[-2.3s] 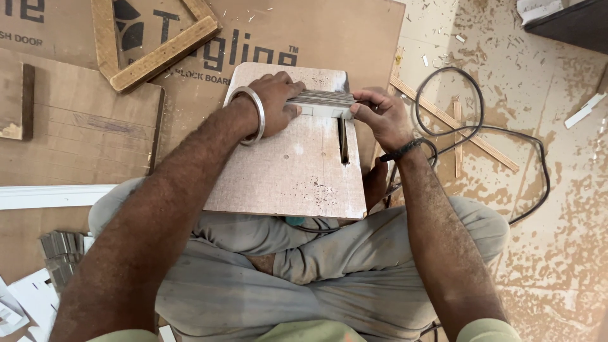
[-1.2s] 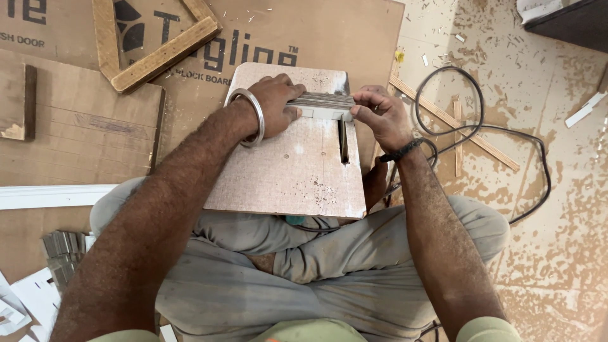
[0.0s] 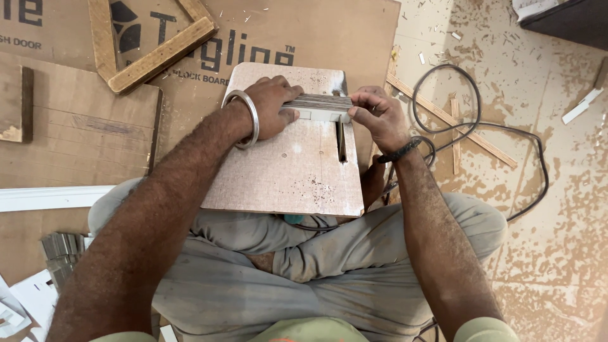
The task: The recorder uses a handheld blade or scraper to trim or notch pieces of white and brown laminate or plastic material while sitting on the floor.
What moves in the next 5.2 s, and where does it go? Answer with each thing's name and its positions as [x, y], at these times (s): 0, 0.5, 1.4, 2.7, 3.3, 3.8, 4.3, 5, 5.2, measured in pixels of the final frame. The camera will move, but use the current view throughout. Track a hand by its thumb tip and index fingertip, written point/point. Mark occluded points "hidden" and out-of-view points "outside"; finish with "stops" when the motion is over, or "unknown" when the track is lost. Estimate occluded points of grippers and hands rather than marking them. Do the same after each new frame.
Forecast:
left hand: [297, 114]/[298, 91] [298, 114]/[298, 91] [297, 115]/[299, 92] [297, 117]/[300, 90] [299, 117]/[301, 91] [298, 119]/[301, 92] [301, 118]/[302, 92] [297, 123]/[300, 98] [295, 127]/[299, 100]
right hand: [351, 112]/[348, 105] [352, 113]/[348, 105] [352, 113]/[348, 105] [354, 115]/[351, 107] [356, 115]/[353, 106] [358, 118]/[354, 109] [359, 119]/[354, 111] [356, 121]/[352, 113] [353, 125]/[350, 117]

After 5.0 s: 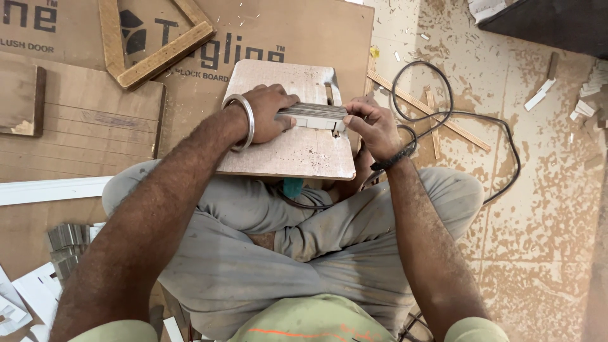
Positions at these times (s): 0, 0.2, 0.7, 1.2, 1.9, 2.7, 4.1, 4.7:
stack of laminate strips: [304, 114] [303, 118] [306, 124] [313, 145] [335, 232] [337, 184] [308, 88] [308, 88]
left hand: [292, 121]/[295, 100] [291, 125]/[293, 102] [292, 133]/[295, 110] [298, 155]/[300, 131] [311, 245]/[324, 230] [308, 184]/[325, 166] [299, 93]/[298, 78] [301, 93]/[298, 76]
right hand: [347, 120]/[343, 113] [345, 123]/[341, 116] [349, 130]/[345, 124] [360, 154]/[356, 141] [376, 243]/[418, 242] [382, 210]/[402, 184] [346, 90]/[341, 78] [345, 90]/[341, 79]

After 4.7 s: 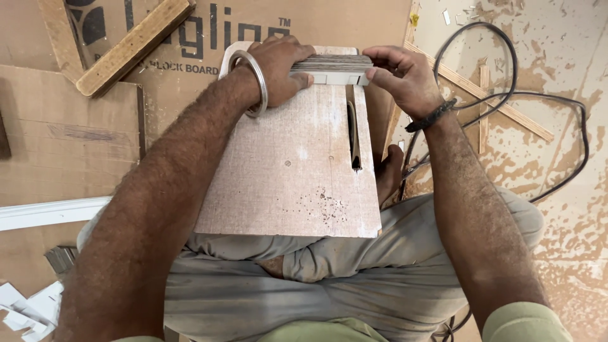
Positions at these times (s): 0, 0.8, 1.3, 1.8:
left hand: [310, 78]/[307, 51] [311, 87]/[311, 59] stops
right hand: [368, 73]/[364, 54] [369, 81]/[365, 65] stops

